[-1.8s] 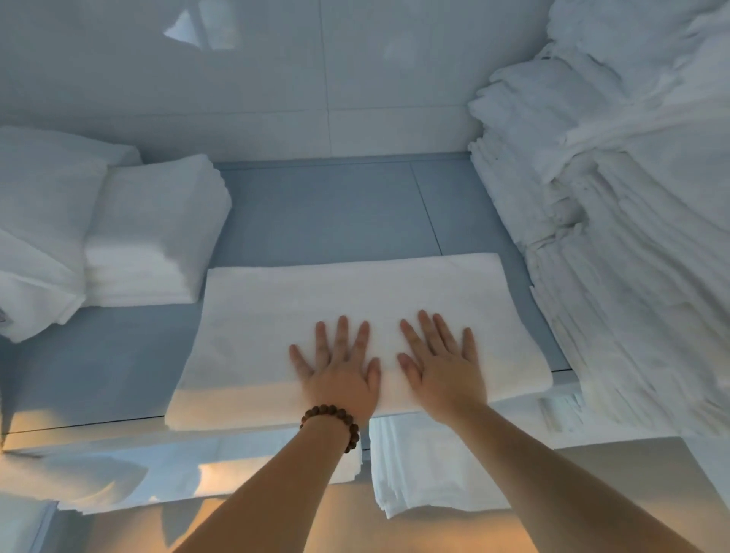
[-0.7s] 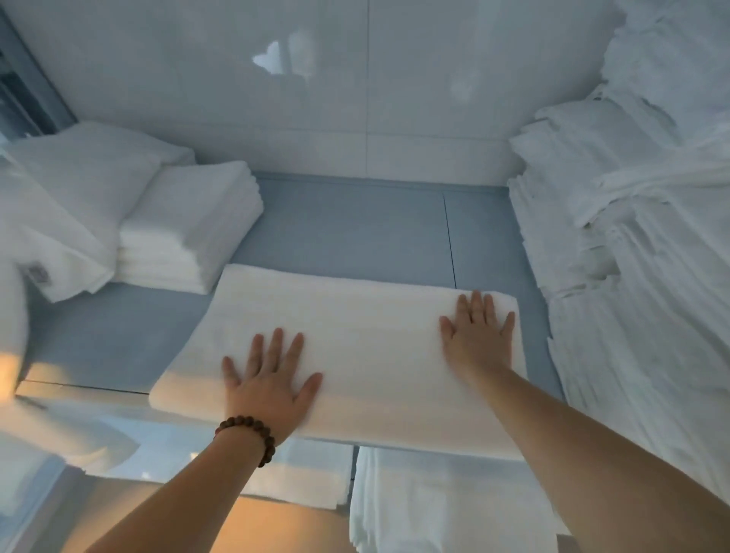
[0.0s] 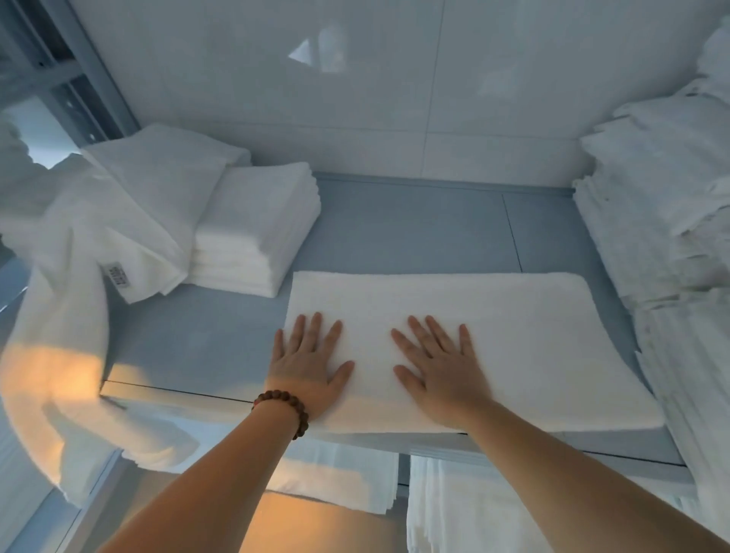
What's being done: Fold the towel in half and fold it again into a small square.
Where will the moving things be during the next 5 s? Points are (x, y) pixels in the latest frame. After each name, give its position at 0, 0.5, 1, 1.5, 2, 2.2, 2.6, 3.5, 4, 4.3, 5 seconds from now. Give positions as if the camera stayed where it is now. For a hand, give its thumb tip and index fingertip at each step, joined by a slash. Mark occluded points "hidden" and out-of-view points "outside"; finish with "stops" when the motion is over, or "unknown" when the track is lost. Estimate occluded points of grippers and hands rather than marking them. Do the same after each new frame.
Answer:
white folded towel: (456, 348) (459, 338) (436, 336) (440, 334) (435, 329) (439, 324) (439, 313) (446, 357) (506, 513) outside (464, 385)
left hand: (348, 357)/(336, 315) (381, 375)/(358, 338) (380, 340)/(380, 301) (392, 367)/(377, 322) (408, 418)/(406, 364) (417, 409)/(414, 356) (438, 419)/(428, 356) (349, 466)/(410, 434) outside outside (393, 283)/(385, 286)
right hand: (399, 364)/(397, 326) (416, 336)/(430, 312) (429, 345)/(447, 311) (412, 355)/(436, 322) (419, 377)/(437, 341) (424, 379)/(438, 341) (430, 387)/(440, 346) (560, 552)/(511, 488) outside outside (556, 305)/(561, 310)

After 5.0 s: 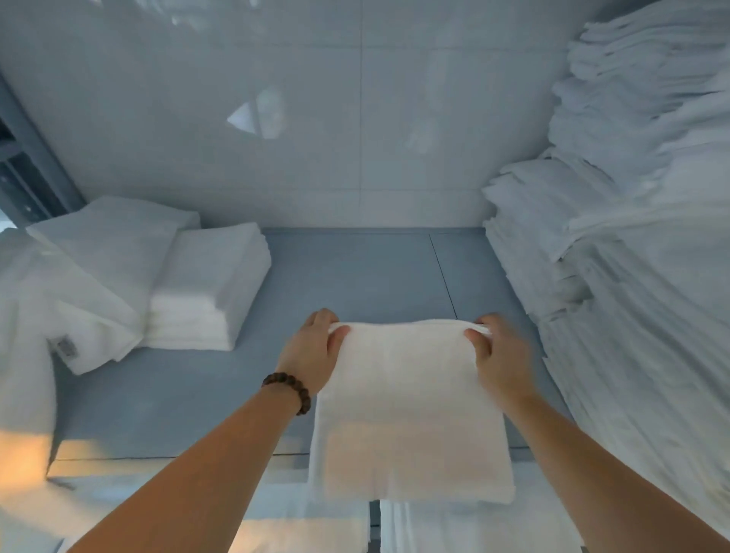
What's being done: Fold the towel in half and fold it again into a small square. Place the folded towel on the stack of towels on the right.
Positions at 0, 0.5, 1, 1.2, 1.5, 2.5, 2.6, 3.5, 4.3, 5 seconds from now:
white folded towel: (408, 405) (402, 410) (401, 407) (398, 398) (396, 393) (423, 350) (435, 341) (458, 296) stops
left hand: (341, 324)/(334, 327) (344, 326)/(339, 314) (363, 352)/(350, 327) (382, 380)/(378, 345) (392, 399)/(387, 364) (411, 367)/(399, 337) (424, 355)/(411, 326) (453, 308)/(439, 286) (431, 379)/(407, 349) (240, 446)/(207, 419)
right hand: (471, 326)/(476, 330) (443, 332)/(451, 322) (429, 353)/(432, 329) (421, 375)/(421, 347) (406, 390)/(410, 357) (440, 356)/(444, 328) (456, 347)/(466, 322) (474, 312)/(484, 291) (497, 370)/(509, 347) (320, 409)/(329, 377)

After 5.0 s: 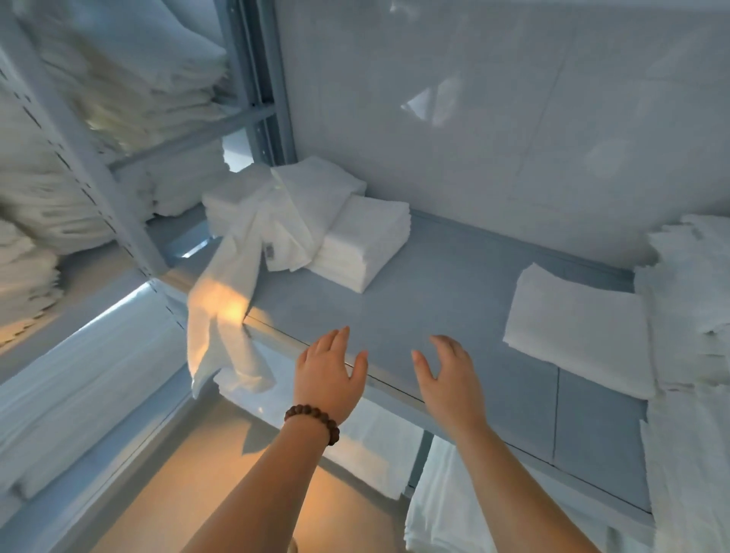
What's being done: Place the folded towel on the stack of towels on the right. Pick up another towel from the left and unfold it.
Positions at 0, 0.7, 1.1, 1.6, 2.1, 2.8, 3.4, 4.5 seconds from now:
white towel with label: (306, 208) (306, 208) (306, 208) (301, 206) (303, 214) (345, 231) (416, 270) (428, 332)
left hand: (362, 348)/(345, 325) (227, 278)/(220, 266) (226, 239)/(224, 226) (275, 211)/(272, 183) (282, 208)/(290, 200) (329, 226)/(350, 213) (423, 280)/(446, 261) (331, 211)/(339, 218)
right hand: (417, 351)/(430, 335) (272, 296)/(284, 285) (271, 266)/(286, 255) (298, 215)/(320, 201) (326, 193)/(323, 195) (412, 226)/(413, 223) (567, 283)/(558, 271) (564, 362)/(557, 370)

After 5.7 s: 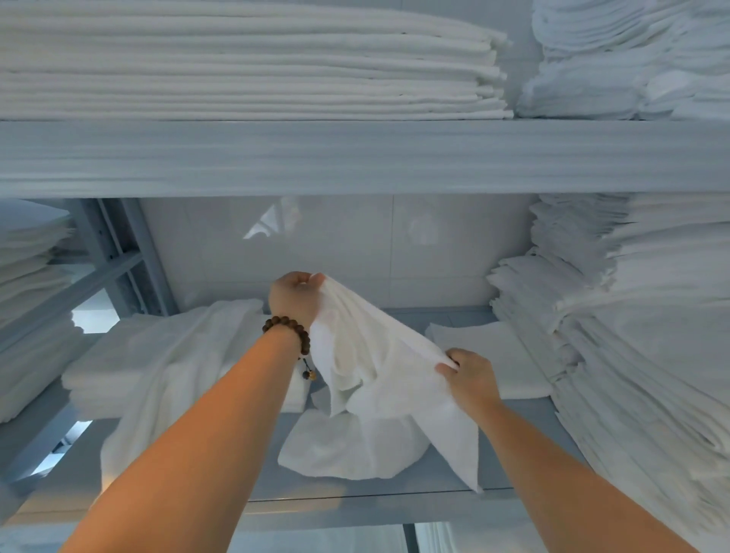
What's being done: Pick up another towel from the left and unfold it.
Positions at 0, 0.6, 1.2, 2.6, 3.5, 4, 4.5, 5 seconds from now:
white towel with label: (376, 388) (380, 417) (365, 398) (367, 405) (376, 411) (371, 426) (378, 469) outside
left hand: (317, 274)/(319, 282) (403, 348)/(395, 325) (361, 303)/(354, 304) (390, 324)/(382, 318) (379, 249)/(373, 256) (364, 277)/(360, 280) (383, 282)/(376, 280) (371, 307)/(354, 327)
right hand: (439, 364)/(443, 373) (390, 338)/(385, 338) (403, 370)/(410, 371) (391, 325)/(383, 322) (383, 315)/(387, 315) (390, 340)/(389, 340) (406, 383)/(411, 388) (460, 420)/(461, 430)

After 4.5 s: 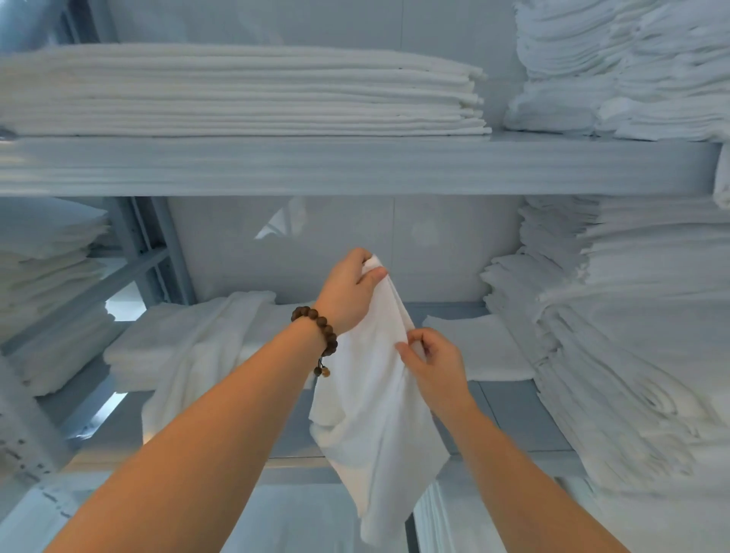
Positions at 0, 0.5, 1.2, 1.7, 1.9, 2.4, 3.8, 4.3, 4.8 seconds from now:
white towel with label: (374, 405) (400, 471) (292, 500) (253, 504) (245, 507) (231, 489) (338, 477) (373, 506) (385, 545)
left hand: (380, 262)/(374, 262) (369, 274)/(357, 288) (309, 278)/(300, 293) (236, 282)/(227, 299) (216, 294)/(209, 310) (184, 284)/(177, 298) (178, 378)/(169, 403) (260, 425)/(257, 446) (365, 428)/(368, 438)
right hand: (397, 344)/(401, 348) (434, 359)/(434, 367) (319, 442)/(318, 419) (299, 460)/(314, 457) (311, 497)/(331, 485) (329, 508)/(344, 510) (477, 400)/(471, 400) (477, 427)/(475, 431) (389, 426)/(395, 421)

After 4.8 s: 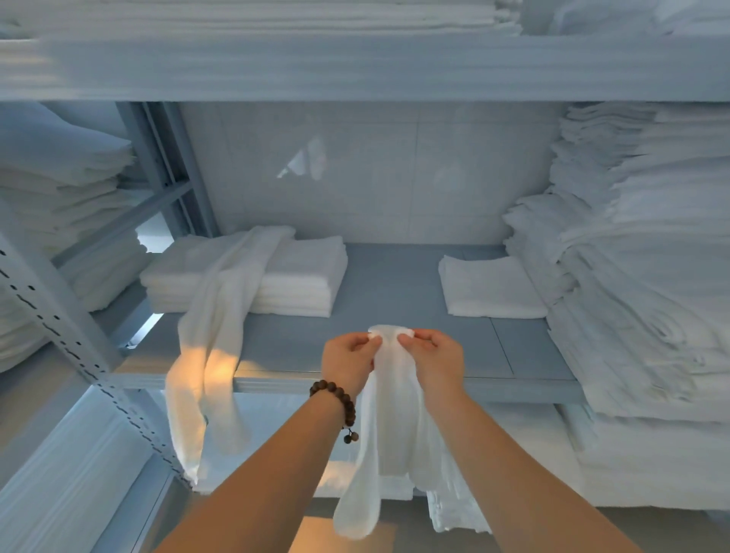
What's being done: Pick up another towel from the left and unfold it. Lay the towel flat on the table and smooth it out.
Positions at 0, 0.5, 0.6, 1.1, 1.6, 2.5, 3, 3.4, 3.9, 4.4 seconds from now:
white towel with label: (391, 431) (375, 440) (373, 443) (337, 435) (331, 407) (366, 408) (367, 386) (366, 375) (387, 324) (393, 337)
left hand: (377, 338)/(379, 347) (382, 335)/(373, 339) (373, 336)/(368, 339) (338, 341)/(336, 334) (280, 335)/(283, 325) (306, 336)/(305, 329) (309, 316)/(307, 307) (317, 298)/(317, 296) (339, 248)/(352, 255) (349, 280)/(362, 278)
right hand: (400, 338)/(406, 333) (388, 336)/(374, 331) (390, 337)/(373, 332) (383, 377)/(387, 369) (405, 357)/(416, 355) (438, 337)/(440, 328) (439, 322)/(441, 304) (440, 311)/(449, 310) (439, 253)/(440, 250) (436, 280)/(421, 281)

